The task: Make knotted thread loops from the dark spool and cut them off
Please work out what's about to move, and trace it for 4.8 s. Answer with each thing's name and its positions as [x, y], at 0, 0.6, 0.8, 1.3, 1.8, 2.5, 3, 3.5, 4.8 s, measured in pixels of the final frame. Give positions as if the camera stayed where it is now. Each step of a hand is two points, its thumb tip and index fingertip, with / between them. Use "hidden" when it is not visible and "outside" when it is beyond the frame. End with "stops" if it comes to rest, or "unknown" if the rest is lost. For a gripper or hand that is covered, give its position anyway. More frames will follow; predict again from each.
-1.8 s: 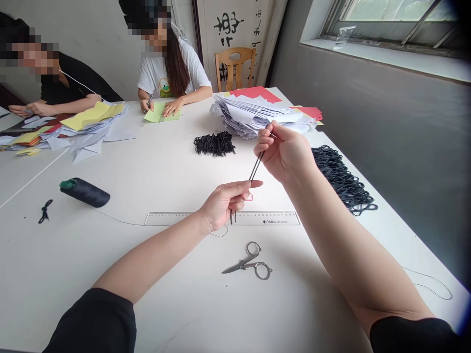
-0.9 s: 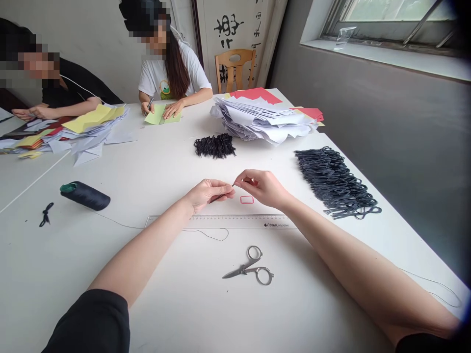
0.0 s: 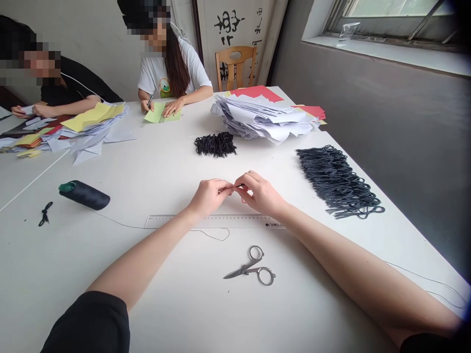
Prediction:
left hand: [233, 189]/[238, 193] [236, 186]/[234, 189] [239, 189]/[235, 195] [232, 176]/[229, 181] [227, 175]/[226, 180] [233, 183]/[235, 185] [231, 186]/[234, 192] [230, 184]/[233, 189] [229, 178]/[227, 185]
right hand: [237, 188]/[236, 190] [235, 190]/[240, 191] [237, 186]/[239, 189] [235, 184]/[236, 190] [239, 180]/[235, 183] [237, 184]/[232, 186] [241, 189]/[239, 191] [245, 176]/[243, 180] [240, 174]/[241, 182]

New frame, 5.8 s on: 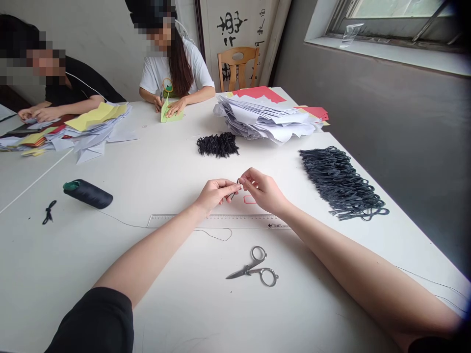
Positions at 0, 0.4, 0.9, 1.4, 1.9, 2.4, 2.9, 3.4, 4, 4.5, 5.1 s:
black knotted cord loop: [237, 186] [238, 185] [235, 187] [234, 182] [232, 185] [239, 187] [238, 185] [241, 187] [236, 195] [320, 162] [357, 175]
left hand: [242, 185]/[240, 193] [241, 184]/[240, 189] [239, 180]/[241, 185] [235, 178]/[239, 182] [236, 177]/[237, 181] [239, 182]/[242, 187] [239, 184]/[237, 189] [233, 178]/[240, 184] [245, 184]/[244, 190] [253, 198]/[251, 202] [254, 199]/[253, 204]
right hand: [240, 179]/[243, 185] [245, 177]/[247, 181] [243, 171]/[241, 179] [235, 182]/[235, 189] [244, 172]/[240, 181] [247, 170]/[248, 177] [252, 167]/[254, 174] [248, 168]/[250, 175] [240, 179]/[243, 185] [332, 151]/[334, 154] [365, 166]/[364, 169]

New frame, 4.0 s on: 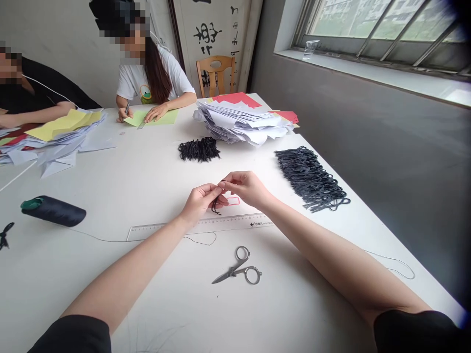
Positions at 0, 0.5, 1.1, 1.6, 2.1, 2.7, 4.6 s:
black knotted cord loop: [217, 199] [289, 162] [322, 172] [325, 170] [318, 173] hidden hidden
dark thread spool: [54, 211] [54, 211] [54, 211] [54, 211] [54, 211] [54, 211] [88, 247]
thin dark spool thread strand: [121, 241] [121, 241] [121, 241] [121, 241] [121, 241] [121, 241] [155, 278]
left hand: [224, 187]/[225, 194] [233, 201]/[232, 205] [234, 202]/[235, 206] [235, 202]/[234, 206] [235, 202]/[234, 206] [234, 201]/[233, 206] [61, 222]/[102, 210]
right hand: [220, 184]/[223, 189] [298, 152]/[300, 155] [328, 164]/[328, 167] [330, 161]/[330, 164] [322, 166]/[325, 165] [342, 170]/[344, 165] [125, 340]/[137, 304]

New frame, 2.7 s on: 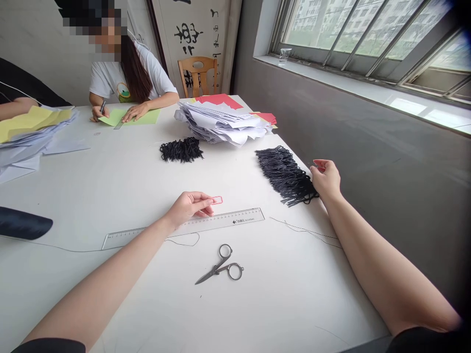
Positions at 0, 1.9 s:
dark thread spool: [21, 225] [72, 243]
thin dark spool thread strand: [93, 251] [132, 286]
left hand: [214, 200]/[214, 206] [9, 235]/[62, 218]
right hand: [311, 167]/[313, 163] outside/[106, 316]

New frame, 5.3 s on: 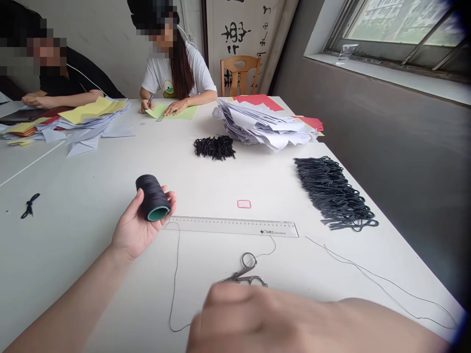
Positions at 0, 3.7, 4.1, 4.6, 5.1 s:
dark thread spool: [153, 198] [103, 194] stops
thin dark spool thread strand: [174, 294] [260, 277] [259, 285] [263, 256] [283, 263]
left hand: [144, 190]/[159, 183] [167, 208]/[157, 190] [236, 262]/[250, 255] [246, 262]/[250, 238] [256, 244]/[251, 248]

